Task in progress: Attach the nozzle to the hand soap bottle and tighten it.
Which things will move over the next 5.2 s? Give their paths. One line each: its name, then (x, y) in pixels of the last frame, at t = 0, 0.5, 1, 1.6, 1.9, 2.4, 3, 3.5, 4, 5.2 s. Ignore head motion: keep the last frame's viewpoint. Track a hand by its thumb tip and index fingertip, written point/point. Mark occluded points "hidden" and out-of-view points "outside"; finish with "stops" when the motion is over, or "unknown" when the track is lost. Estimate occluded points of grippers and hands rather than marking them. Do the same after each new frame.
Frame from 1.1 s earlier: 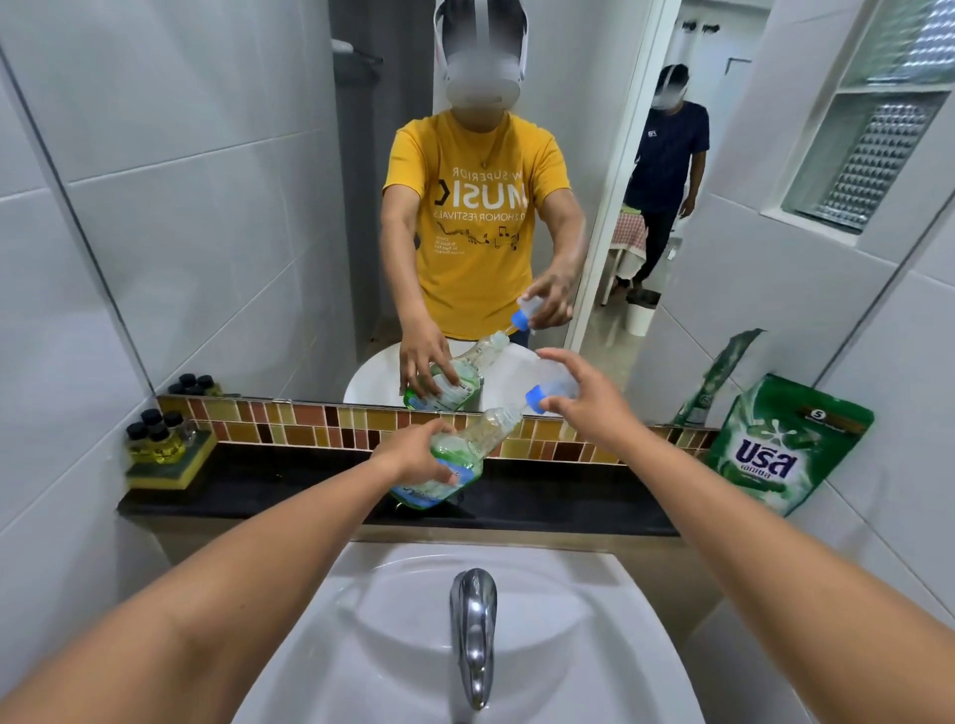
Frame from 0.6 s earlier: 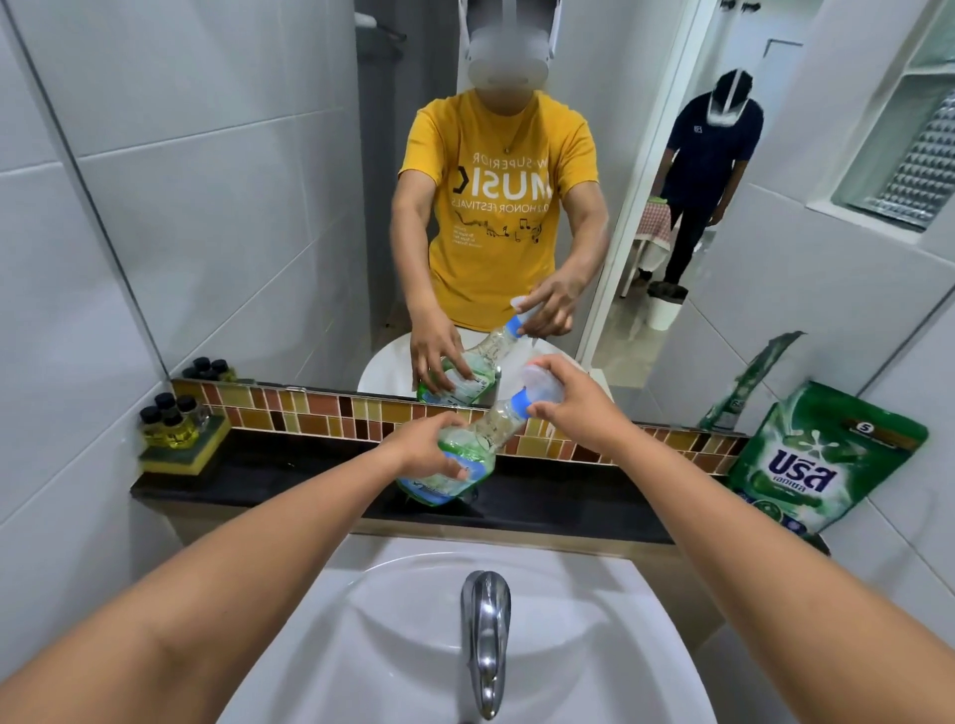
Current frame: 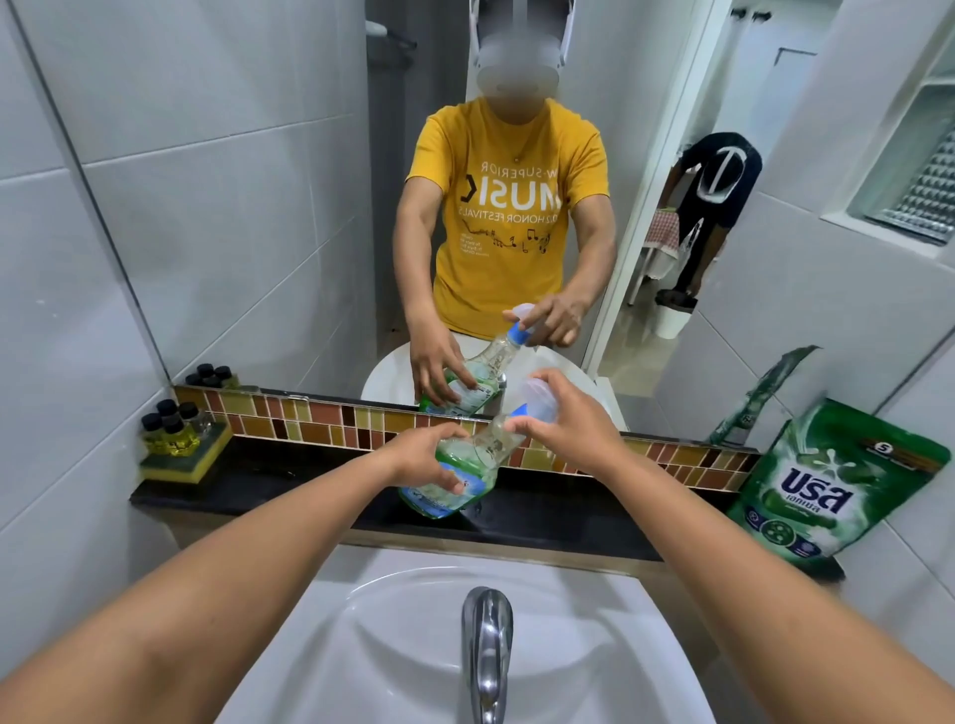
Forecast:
white and blue spray nozzle: (534, 403) (526, 395) (523, 392) stops
right hand: (504, 420)/(526, 381) (497, 414)/(515, 370) (494, 414)/(511, 374) (489, 418)/(500, 359) (489, 407)/(500, 356) (491, 401)/(503, 367) (492, 406)/(502, 358) (492, 409)/(513, 375) (513, 416)/(507, 371) (502, 416)/(515, 387)

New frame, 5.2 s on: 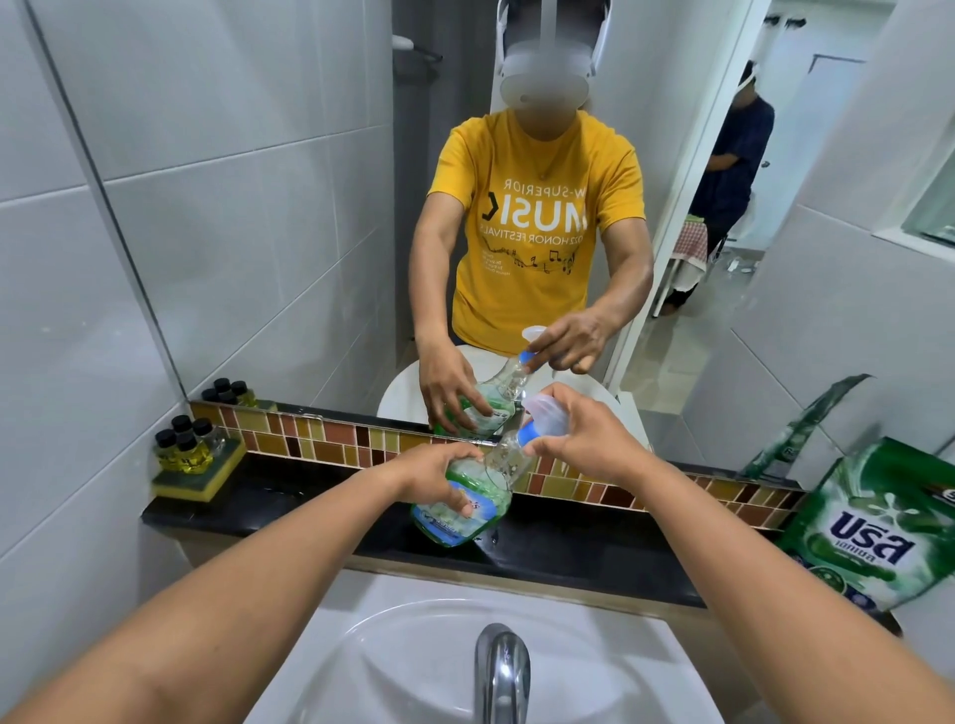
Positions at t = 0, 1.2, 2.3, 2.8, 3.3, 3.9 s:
clear bottle of green soap: (472, 496) (472, 493) (435, 497) (415, 493) (283, 461) (263, 456)
white and blue spray nozzle: (542, 418) (539, 408) (451, 401) (440, 396) (296, 359) (263, 358)
left hand: (467, 515)/(480, 466) (477, 512)/(474, 452) (423, 529)/(424, 464) (394, 528)/(397, 475) (259, 492)/(261, 437) (242, 481)/(237, 431)
right hand: (523, 447)/(538, 416) (539, 404)/(536, 402) (458, 522)/(458, 477) (434, 520)/(433, 480) (296, 488)/(306, 452) (275, 476)/(292, 440)

